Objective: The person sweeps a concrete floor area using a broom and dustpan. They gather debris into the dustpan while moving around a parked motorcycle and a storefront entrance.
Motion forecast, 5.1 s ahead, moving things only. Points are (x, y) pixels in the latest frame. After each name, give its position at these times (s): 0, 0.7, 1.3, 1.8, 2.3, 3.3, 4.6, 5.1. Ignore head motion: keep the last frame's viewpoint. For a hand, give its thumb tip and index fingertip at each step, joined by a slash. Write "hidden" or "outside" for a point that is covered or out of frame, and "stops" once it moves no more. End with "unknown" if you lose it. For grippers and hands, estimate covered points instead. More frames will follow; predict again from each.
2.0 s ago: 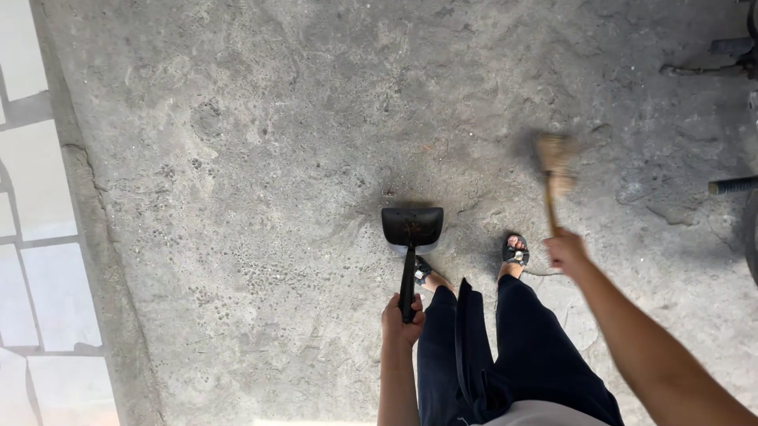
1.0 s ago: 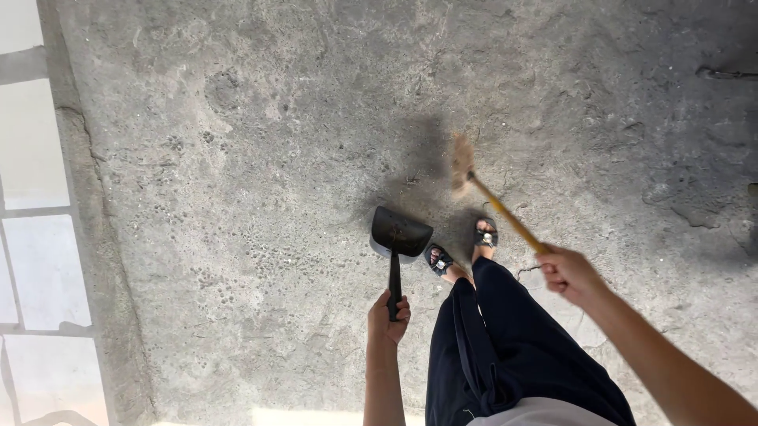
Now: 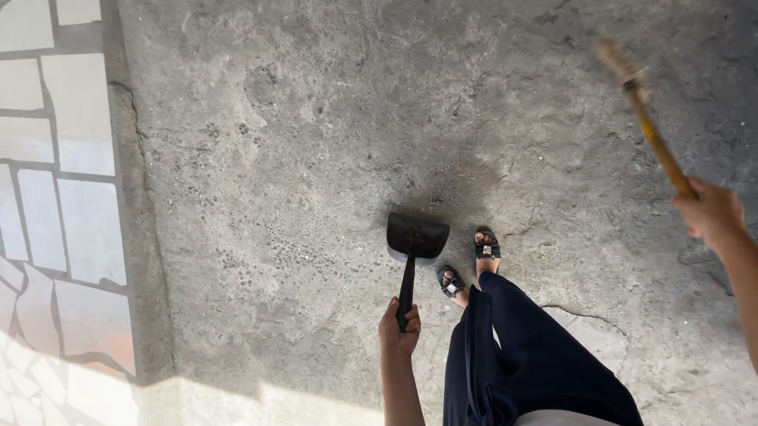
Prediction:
black long-handled dustpan: (416, 241) (439, 176) (420, 202) (400, 218) (391, 242) (357, 287) (352, 286) (349, 293)
broom with yellow handle: (641, 109) (585, 70) (492, 142) (507, 58) (476, 170) (444, 224) (402, 239) (368, 286)
left hand: (394, 299)/(405, 299) (410, 254)/(412, 247) (403, 267)/(407, 265) (385, 287)/(395, 286) (374, 300)/(379, 296) (340, 323)/(348, 324) (344, 305)/(345, 306) (325, 333)/(336, 335)
right hand: (667, 201)/(677, 181) (629, 169)/(637, 147) (558, 217)/(555, 191) (540, 139)/(541, 115) (565, 252)/(559, 226) (468, 296)/(470, 278) (439, 311)/(444, 289) (425, 329)/(423, 311)

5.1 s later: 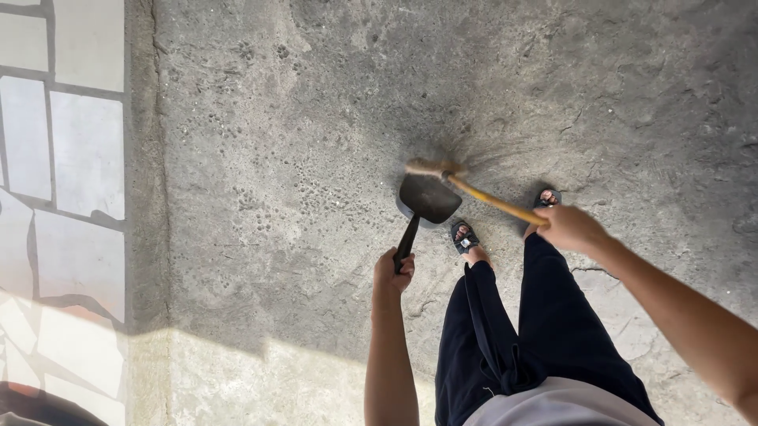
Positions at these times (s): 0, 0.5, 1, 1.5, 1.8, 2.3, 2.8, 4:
black long-handled dustpan: (426, 205) (414, 227) (411, 234) (411, 235) (412, 252) (436, 255) (436, 259) (395, 289)
broom with yellow handle: (464, 187) (441, 226) (432, 218) (496, 170) (445, 250) (488, 234) (601, 243) (428, 305)
left hand: (395, 248)/(407, 251) (397, 261)/(412, 263) (387, 287)/(403, 285) (383, 291)/(396, 291) (392, 284)/(402, 287) (399, 291)/(408, 294) (385, 307)/(397, 309) (391, 311)/(389, 315)
right hand: (538, 231)/(531, 215) (512, 255)/(500, 242) (497, 268)/(485, 245) (542, 248)/(541, 223) (522, 294)/(513, 271) (526, 300)/(522, 275) (641, 337)/(644, 316) (459, 374)/(461, 361)

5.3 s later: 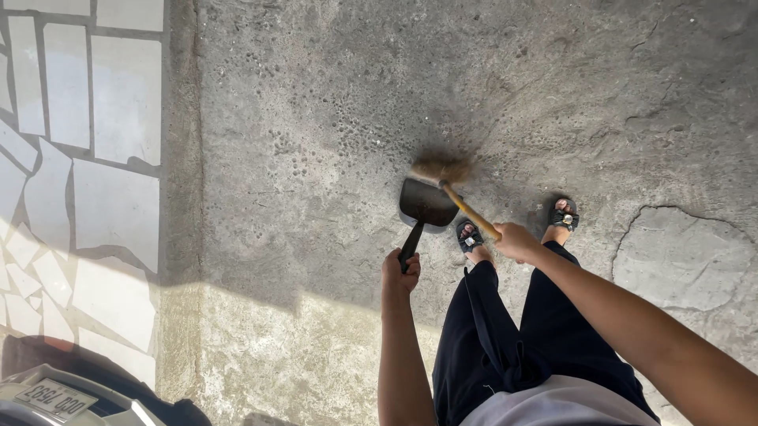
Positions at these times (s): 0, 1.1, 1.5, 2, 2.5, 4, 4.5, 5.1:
black long-handled dustpan: (426, 208) (397, 231) (393, 259) (390, 254) (388, 277) (405, 319) (386, 318) (347, 344)
broom with yellow handle: (451, 194) (444, 151) (418, 256) (414, 134) (404, 277) (579, 240) (412, 329) (397, 318)
left hand: (396, 251)/(412, 252) (370, 290)/(380, 289) (373, 291)/(385, 288) (367, 322)/(384, 310) (364, 337)/(382, 324) (382, 365)/(391, 361) (372, 343)/(378, 344) (346, 360)/(352, 363)
right hand: (502, 242)/(498, 221) (504, 209)/(501, 186) (481, 274)/(468, 256) (468, 182)/(464, 157) (474, 262)/(454, 258) (585, 300)/(586, 295) (500, 390)/(499, 359) (422, 366)/(426, 355)

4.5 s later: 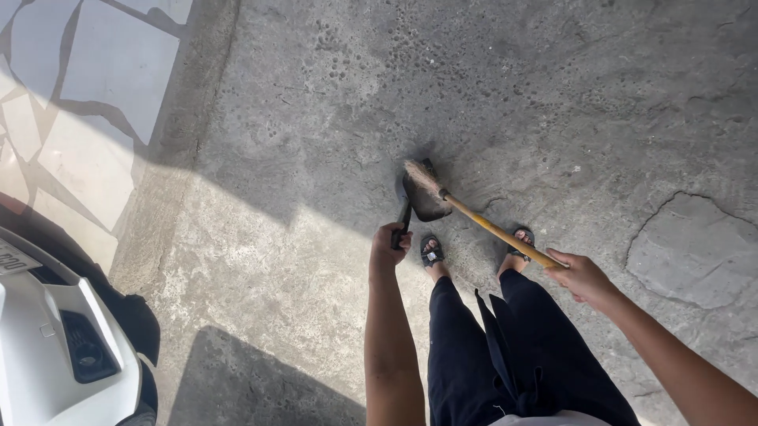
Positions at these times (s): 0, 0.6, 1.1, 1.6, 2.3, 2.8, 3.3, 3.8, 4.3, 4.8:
black long-handled dustpan: (422, 201) (372, 220) (357, 218) (341, 240) (325, 259) (311, 275) (310, 290) (323, 268) (327, 262) (333, 265)
broom with yellow handle: (457, 205) (437, 200) (426, 135) (362, 235) (326, 217) (269, 205) (329, 264) (398, 206) (388, 205) (359, 259)
left hand: (400, 224)/(404, 229) (367, 235)/(371, 242) (340, 255)/(348, 258) (326, 274)/(339, 275) (317, 316)/(333, 307) (311, 341)/(326, 327) (307, 343)/(321, 332) (307, 319)/(320, 315) (297, 312)/(309, 310) (316, 291)/(326, 291)
right hand: (548, 272)/(548, 249) (452, 253)/(458, 245) (461, 187)/(465, 172) (408, 271)/(408, 259) (373, 255)/(368, 235) (321, 227)/(317, 210) (388, 261)/(383, 247) (428, 252)/(433, 235) (446, 255)/(449, 235) (416, 283)/(413, 265)

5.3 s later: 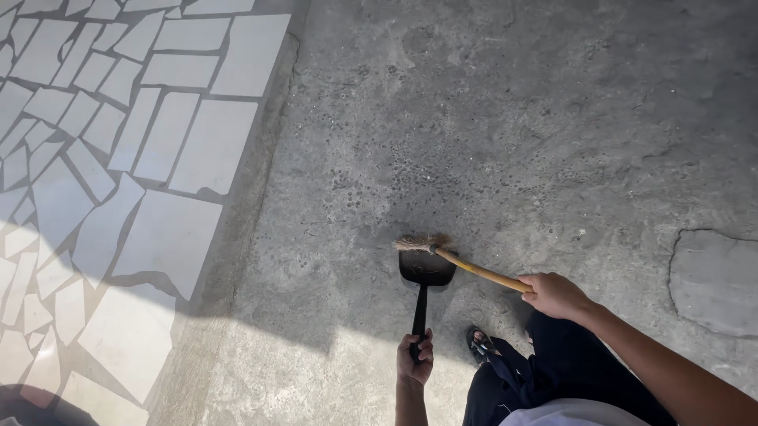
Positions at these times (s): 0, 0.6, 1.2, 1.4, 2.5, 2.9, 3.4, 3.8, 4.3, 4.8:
black long-handled dustpan: (425, 270) (467, 143) (540, 31) outside outside outside outside outside outside outside
broom with yellow handle: (455, 259) (517, 121) outside outside outside outside outside outside outside outside
left hand: (417, 335)/(425, 331) (467, 261)/(472, 250) (514, 133)/(519, 125) (527, 60)/(532, 60) outside outside outside outside outside outside
right hand: (524, 298)/(520, 277) (600, 193)/(600, 178) (669, 63)/(670, 57) outside outside outside outside outside outside outside

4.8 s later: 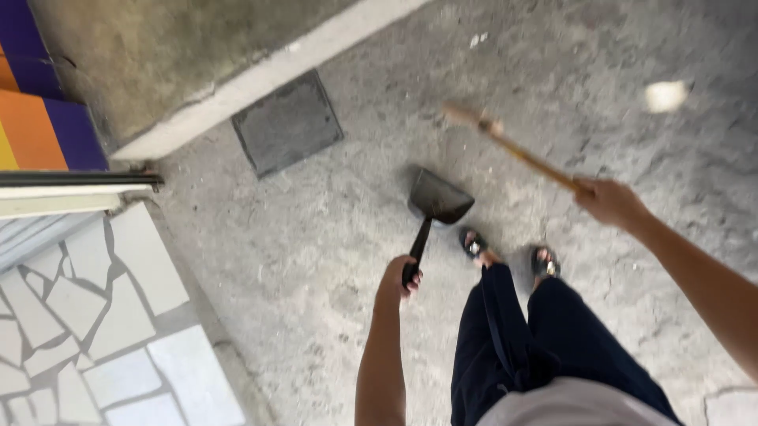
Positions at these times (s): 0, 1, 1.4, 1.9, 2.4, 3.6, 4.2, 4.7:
black long-handled dustpan: (438, 204) (409, 246) (407, 267) (401, 289) (398, 298) (411, 320) (403, 280) (495, 117)
broom with yellow handle: (503, 141) (406, 159) (431, 261) (411, 260) (409, 229) (410, 316) (434, 282) (573, 129)
left hand: (413, 258)/(415, 265) (410, 321)/(415, 326) (411, 315)/(417, 320) (410, 344)/(416, 346) (413, 377)/(420, 378) (429, 378)/(436, 369) (417, 354)/(421, 356) (449, 225)/(451, 228)
right hand: (573, 201)/(569, 187) (469, 174)/(460, 162) (486, 252)/(476, 243) (470, 271)/(459, 258) (477, 263)/(466, 243) (458, 292)/(451, 284) (499, 277)/(487, 266) (660, 220)/(653, 192)

